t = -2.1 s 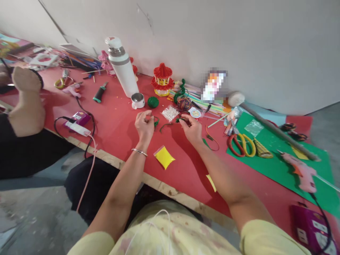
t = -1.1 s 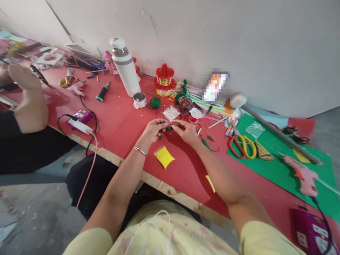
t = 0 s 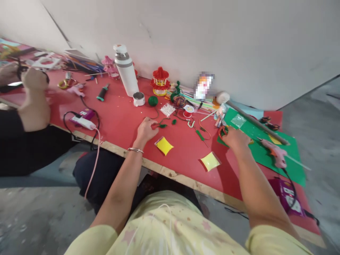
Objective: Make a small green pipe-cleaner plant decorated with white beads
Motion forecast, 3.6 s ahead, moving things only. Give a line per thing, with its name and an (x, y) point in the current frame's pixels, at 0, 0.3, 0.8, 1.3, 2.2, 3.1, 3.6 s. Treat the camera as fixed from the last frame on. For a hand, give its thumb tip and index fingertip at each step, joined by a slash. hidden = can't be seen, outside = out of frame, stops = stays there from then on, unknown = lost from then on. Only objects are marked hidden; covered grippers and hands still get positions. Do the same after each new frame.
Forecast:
scissors with red and yellow handles: (224, 131) (230, 131) (190, 119) (179, 117) (181, 115) (178, 115) (172, 124)
small green leaf piece with yarn tail: (163, 126) (162, 125) (171, 124) (172, 121) (172, 119) (162, 115) (155, 109)
left hand: (157, 129)/(158, 124) (156, 124)/(158, 126) (169, 122)/(167, 123) (171, 117)/(170, 122) (170, 117)/(168, 122) (162, 112)/(161, 115) (155, 109)/(155, 109)
right hand: (223, 132)/(227, 130) (229, 135)/(237, 125) (179, 123)/(181, 116) (172, 123)/(173, 115) (174, 118)/(176, 112) (175, 116)/(171, 114) (171, 121)/(166, 131)

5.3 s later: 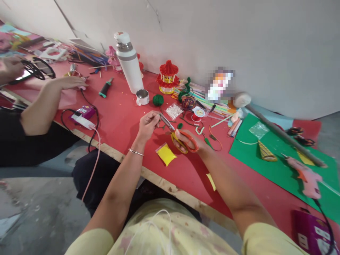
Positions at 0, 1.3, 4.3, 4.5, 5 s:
scissors with red and yellow handles: hidden (177, 136) (209, 133) (234, 136) (242, 142)
small green leaf piece with yarn tail: (160, 115) (158, 116) (160, 117) (162, 117) (169, 111)
left hand: (160, 115)/(159, 120) (157, 119)/(158, 123) (159, 117)/(161, 120) (160, 117)/(162, 120) (167, 113)/(168, 115)

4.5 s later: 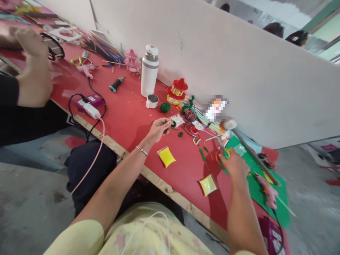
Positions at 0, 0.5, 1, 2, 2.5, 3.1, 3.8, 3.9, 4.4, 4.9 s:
scissors with red and yellow handles: (223, 152) (230, 157) stops
small green leaf piece with yarn tail: (174, 123) (180, 119) (178, 123) (177, 124) (177, 124) (175, 124) (172, 120) (172, 120) (165, 116) (166, 117)
left hand: (173, 122)/(172, 126) (179, 121)/(177, 123) unknown
right hand: (221, 152)/(229, 148) (177, 122)/(175, 119) (181, 125)/(179, 124) (179, 125)/(176, 123) (177, 125)/(176, 126) (178, 125)/(174, 125) (177, 126)/(175, 127) (177, 126)/(175, 128) (180, 123)/(178, 124) (196, 116)/(195, 116)

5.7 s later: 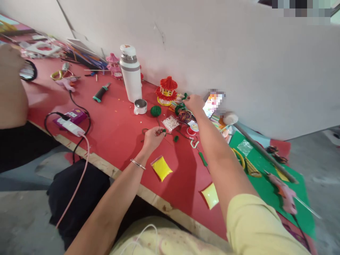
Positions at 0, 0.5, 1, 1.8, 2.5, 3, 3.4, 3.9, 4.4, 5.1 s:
small green leaf piece with yarn tail: (164, 131) (164, 133) (173, 137) hidden hidden hidden hidden hidden hidden hidden
long leafy green pipe-cleaner stem: (182, 103) (200, 84) (192, 99) (175, 131) (175, 133) (185, 137) (177, 146) (172, 136) (172, 135) (170, 137)
left hand: (165, 133)/(164, 130) (165, 135)/(166, 132) (171, 134)/(173, 132) (176, 133)/(170, 128) (175, 135)/(174, 128) (169, 145)/(169, 136) (176, 146)/(177, 138) (174, 131)/(172, 129) (169, 130)/(169, 134) (169, 133)/(167, 129)
right hand: (183, 101)/(186, 100) (200, 78)/(197, 84) unknown

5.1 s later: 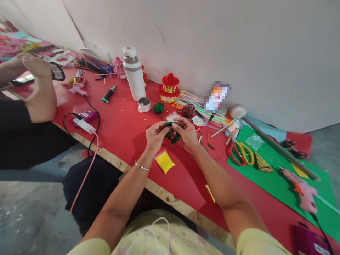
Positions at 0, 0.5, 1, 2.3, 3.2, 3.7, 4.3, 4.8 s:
left hand: (171, 127)/(168, 124) (175, 129)/(173, 130) (172, 130)/(170, 126) (171, 129)/(172, 124) (172, 131)/(170, 126) (167, 126)/(165, 123) (168, 126)/(165, 124) (167, 126)/(163, 123)
right hand: (173, 125)/(175, 122) (175, 124)/(176, 125) (172, 128)/(173, 127) (172, 127)/(171, 127) (172, 128)/(172, 126) (172, 126)/(171, 123) (169, 132)/(167, 124) (169, 127)/(167, 127)

